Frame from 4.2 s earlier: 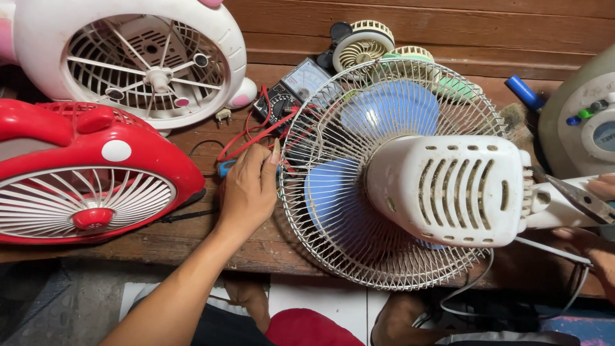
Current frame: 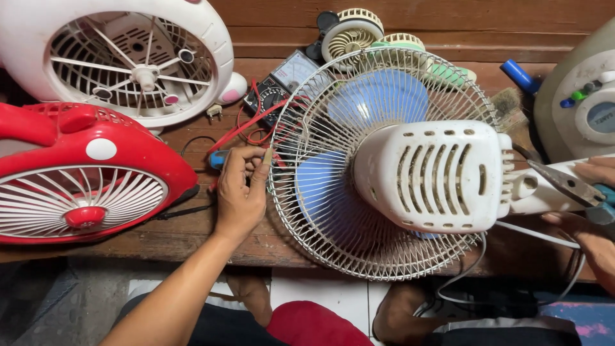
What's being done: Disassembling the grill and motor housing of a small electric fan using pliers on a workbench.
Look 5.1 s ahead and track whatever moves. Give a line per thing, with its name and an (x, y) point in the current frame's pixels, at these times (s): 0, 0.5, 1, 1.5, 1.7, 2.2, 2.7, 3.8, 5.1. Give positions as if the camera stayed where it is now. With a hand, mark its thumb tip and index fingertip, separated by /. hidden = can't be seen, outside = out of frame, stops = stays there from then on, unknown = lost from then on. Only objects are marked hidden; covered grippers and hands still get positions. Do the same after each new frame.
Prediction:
white desk fan with blue blades: (432, 175) (432, 179) (429, 177) (437, 178) (435, 176) (435, 172) (433, 175) (471, 177) (437, 164)
needle-nose pliers with teal handles: hidden (580, 198) (579, 197) (577, 195) (576, 196) (582, 192) (584, 200) (542, 84) (350, 24)
left hand: (267, 160)/(265, 157) (263, 154)/(260, 159) (265, 151)/(259, 164) (271, 157)/(264, 170) (262, 150)/(257, 163) (250, 176)/(235, 184) (249, 208)/(231, 196) (446, 237)/(417, 124) (323, 87)/(316, 82)

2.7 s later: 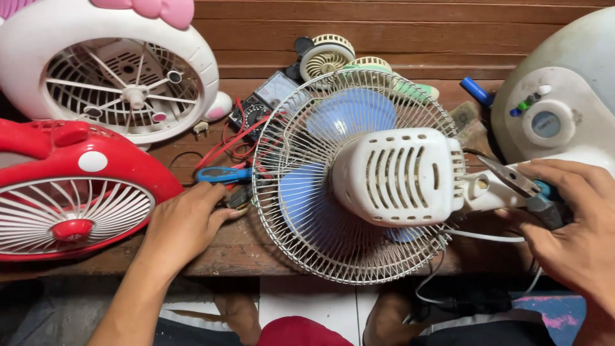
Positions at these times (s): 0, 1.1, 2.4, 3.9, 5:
white desk fan with blue blades: (404, 176) (426, 169) (402, 162) (400, 171) (401, 169)
needle-nose pliers with teal handles: (530, 190) (478, 90) (323, 44) (341, 40) (356, 20)
left hand: (235, 214)/(217, 204) (411, 224)/(377, 124) (299, 98)/(294, 95) (307, 100)/(296, 91) (308, 101)/(295, 89)
right hand: (507, 207)/(525, 167) (462, 108)/(473, 73) (338, 75)/(321, 63) (340, 70)/(347, 51) (347, 51)/(351, 33)

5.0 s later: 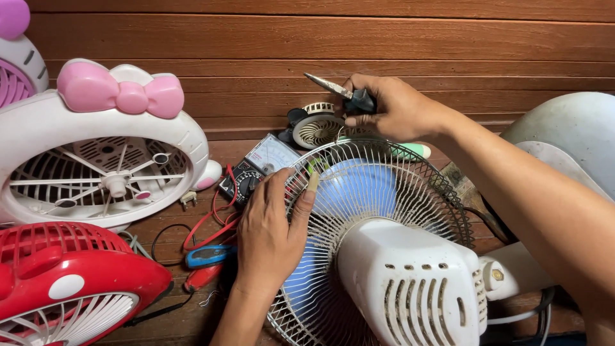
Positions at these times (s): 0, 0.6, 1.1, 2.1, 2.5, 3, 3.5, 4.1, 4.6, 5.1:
needle-nose pliers with teal handles: (351, 96) (324, 145) (327, 114) (345, 127) (319, 123) (303, 123) (355, 101) (379, 127) (374, 130) (380, 127)
left hand: (311, 192)/(293, 170) (312, 193)/(293, 171) (312, 192)/(293, 170) (313, 193)/(293, 170) (313, 192)/(293, 170) (314, 192)/(294, 171) (312, 194)/(292, 173) (316, 195)/(293, 172) (317, 195)/(293, 171) (322, 197)/(295, 173)
right hand: (343, 124)/(346, 107) (335, 145)/(331, 138) (333, 136)/(337, 125) (341, 140)/(341, 129) (321, 139)/(317, 128) (322, 138)/(308, 118) (348, 121)/(354, 102) (392, 129)/(392, 122) (378, 129)/(380, 124) (374, 141)/(389, 133)

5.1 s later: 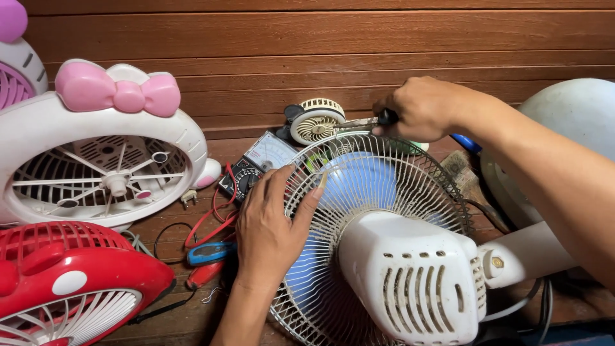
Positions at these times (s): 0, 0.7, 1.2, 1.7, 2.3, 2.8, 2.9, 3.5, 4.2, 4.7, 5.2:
white desk fan with blue blades: (413, 255) (412, 255) (410, 254) (409, 255) (421, 267) (411, 260) (412, 259) (425, 269) (420, 262) (424, 268) (424, 268)
needle-nose pliers with teal handles: (377, 120) (376, 90) (366, 86) (367, 96) (363, 104) (360, 98) (371, 91) (451, 128) (469, 169) (461, 182) (452, 184)
left hand: (319, 191)/(293, 168) (314, 191)/(290, 169) (313, 190)/(289, 170) (314, 191)/(289, 170) (327, 194)/(297, 169) (318, 191)/(294, 169) (317, 191)/(293, 170) (331, 148)/(344, 129) (342, 133)/(335, 133) (332, 118)/(329, 126) (319, 89)/(316, 104)
right hand: (371, 134)/(386, 126) (399, 84)/(380, 83) (354, 94)/(338, 78) (364, 102)/(343, 85) (383, 109)/(391, 83) (372, 76)/(389, 85) (387, 69)/(398, 82) (443, 150)/(454, 124) (482, 189)/(469, 157) (461, 197)/(463, 172) (450, 197)/(457, 181)

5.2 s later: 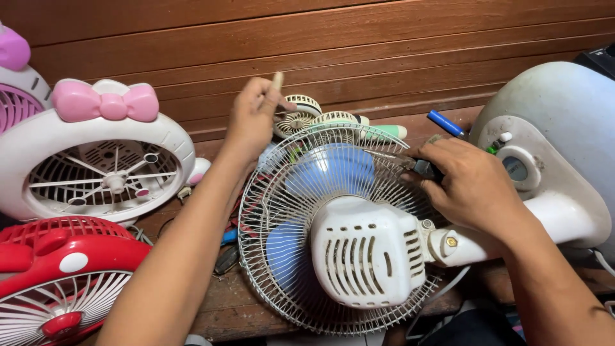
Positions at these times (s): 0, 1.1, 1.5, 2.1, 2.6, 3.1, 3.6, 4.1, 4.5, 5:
needle-nose pliers with teal handles: (415, 164) (415, 169) (417, 168) (440, 152) (512, 216) (244, 331) (212, 296) (220, 300) stops
small white twist wire: hidden hidden (281, 72) (219, 261) (215, 265) stops
left hand: (284, 85)/(284, 99) (307, 115)/(298, 129) (258, 57)/(258, 79) (209, 251)/(205, 256) (224, 284)/(215, 268) (199, 263)/(204, 252) (233, 230)/(227, 214) (241, 219)/(229, 203) (247, 222)/(239, 214) (220, 217)/(227, 201)
right hand: (413, 177)/(420, 161) (409, 183)/(410, 159) (408, 182)/(409, 158) (439, 167)/(429, 142) (472, 233)/(469, 199) outside/(255, 335) (214, 310)/(209, 294) outside (450, 268)/(438, 223) (425, 251)/(453, 233)

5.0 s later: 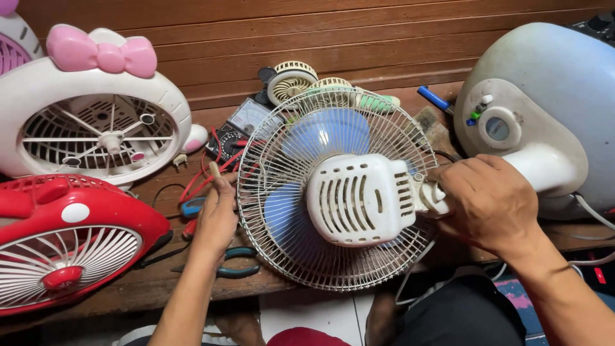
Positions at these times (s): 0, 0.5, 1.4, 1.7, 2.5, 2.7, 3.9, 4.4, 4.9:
white desk fan with blue blades: (370, 195) (387, 197) (385, 228) (401, 227) (408, 222) (411, 212) (398, 192) (396, 193) (403, 189)
left hand: (219, 176)/(224, 165) (233, 174)/(234, 156) (217, 181)/(238, 156) (221, 184)/(246, 160) (224, 180)/(234, 155) (223, 182)/(233, 157) (239, 204)/(244, 215) (227, 198)/(234, 221) (227, 194)/(228, 180)
right hand: (418, 201)/(443, 186) (451, 198)/(450, 177) (461, 217)/(463, 210) (473, 217)/(468, 211) (483, 203)/(474, 202) (474, 207)/(477, 198) (420, 227)/(453, 195) (417, 233)/(450, 191) (412, 229)/(449, 185)

